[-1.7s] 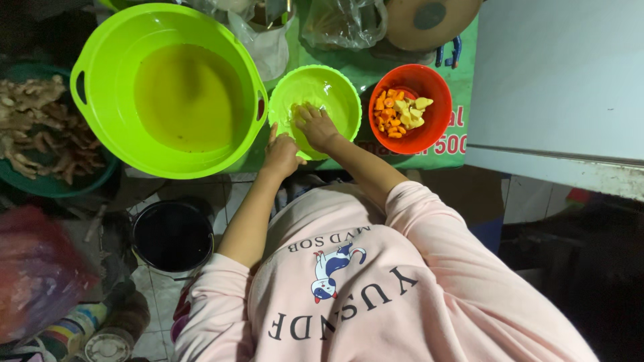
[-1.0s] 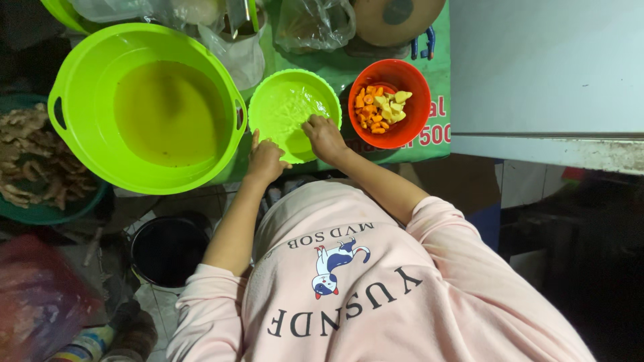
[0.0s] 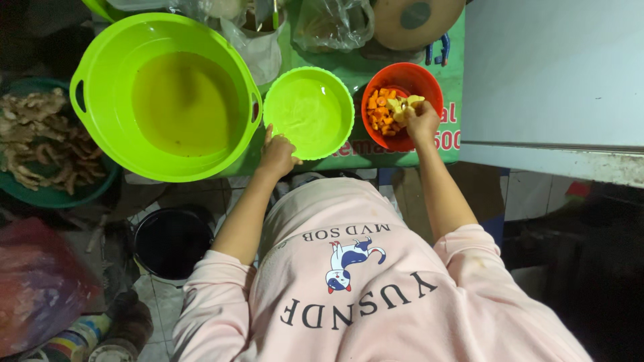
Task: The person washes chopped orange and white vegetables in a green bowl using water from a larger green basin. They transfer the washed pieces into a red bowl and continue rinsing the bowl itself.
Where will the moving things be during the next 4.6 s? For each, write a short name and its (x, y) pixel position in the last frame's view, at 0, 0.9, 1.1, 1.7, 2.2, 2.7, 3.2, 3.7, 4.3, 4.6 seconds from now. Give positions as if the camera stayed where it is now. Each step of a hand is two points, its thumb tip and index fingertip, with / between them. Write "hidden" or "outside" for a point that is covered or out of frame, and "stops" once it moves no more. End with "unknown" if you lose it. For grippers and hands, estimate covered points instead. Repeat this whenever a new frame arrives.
small green scalloped bowl: (308, 113) (308, 113) (308, 113) (308, 113) (308, 113) (315, 126) (320, 131) (308, 117) (252, 127) (265, 107)
left hand: (301, 164)/(292, 154) (311, 136)/(309, 138) (307, 138)/(308, 131) (314, 136)/(312, 127) (309, 159)/(298, 148) (293, 118)/(293, 91) (305, 107)/(293, 83) (277, 92)/(263, 76) (203, 109)/(199, 93) (213, 102)/(218, 91)
right hand: (408, 107)/(414, 102) (329, 135)/(323, 122) (326, 132)/(323, 126) (330, 137)/(322, 129) (337, 157)/(329, 146) (345, 146)/(357, 142) (351, 146)/(355, 130) (360, 117)/(357, 104) (309, 118)/(306, 99) (321, 101)/(319, 74)

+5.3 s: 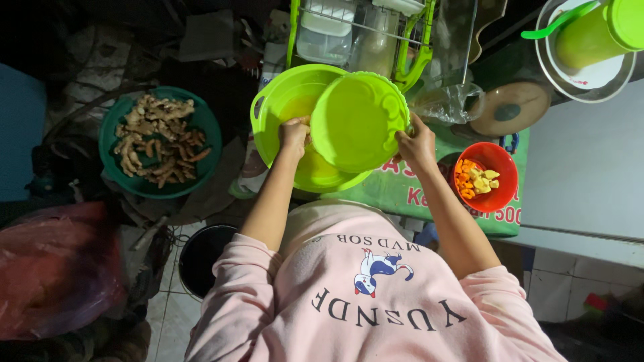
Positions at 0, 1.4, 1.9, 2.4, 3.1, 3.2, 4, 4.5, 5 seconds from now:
small green scalloped bowl: (359, 122) (354, 119) (352, 117) (345, 118) (355, 124) (357, 126) (377, 131) (402, 138) (388, 131)
left hand: (309, 129)/(311, 117) (309, 127)/(312, 128) (305, 118)/(311, 123) (297, 112)/(304, 107) (328, 144)/(312, 105) (332, 146)/(315, 105) (354, 160)/(344, 111) (367, 177)/(379, 126) (356, 172)/(365, 121)
right hand: (398, 132)/(402, 111) (398, 130)/(400, 98) (398, 126)/(400, 96) (380, 137)/(385, 121) (359, 141)/(350, 136) (353, 141)/(345, 135) (345, 138)/(334, 135) (343, 132)/(331, 128) (351, 145)/(346, 135)

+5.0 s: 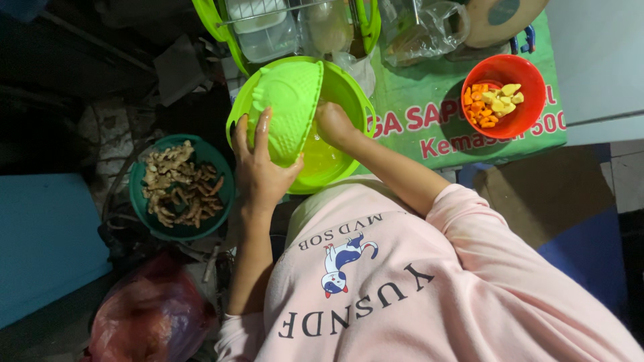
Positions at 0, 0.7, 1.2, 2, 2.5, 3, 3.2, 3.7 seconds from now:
small green scalloped bowl: (290, 109) (275, 110) (276, 115) (280, 120) (280, 123) stops
left hand: (300, 157)/(267, 109) (291, 157)/(259, 113) (291, 160)/(261, 117) (292, 164)/(267, 118) (292, 165)/(269, 120) stops
right hand: (317, 118)/(307, 110) (305, 143)/(295, 131) (305, 146)/(299, 138) (307, 155)/(301, 149) (309, 161)/(296, 148) (313, 152)/(308, 149) (312, 158)/(300, 143) (312, 159)/(298, 141)

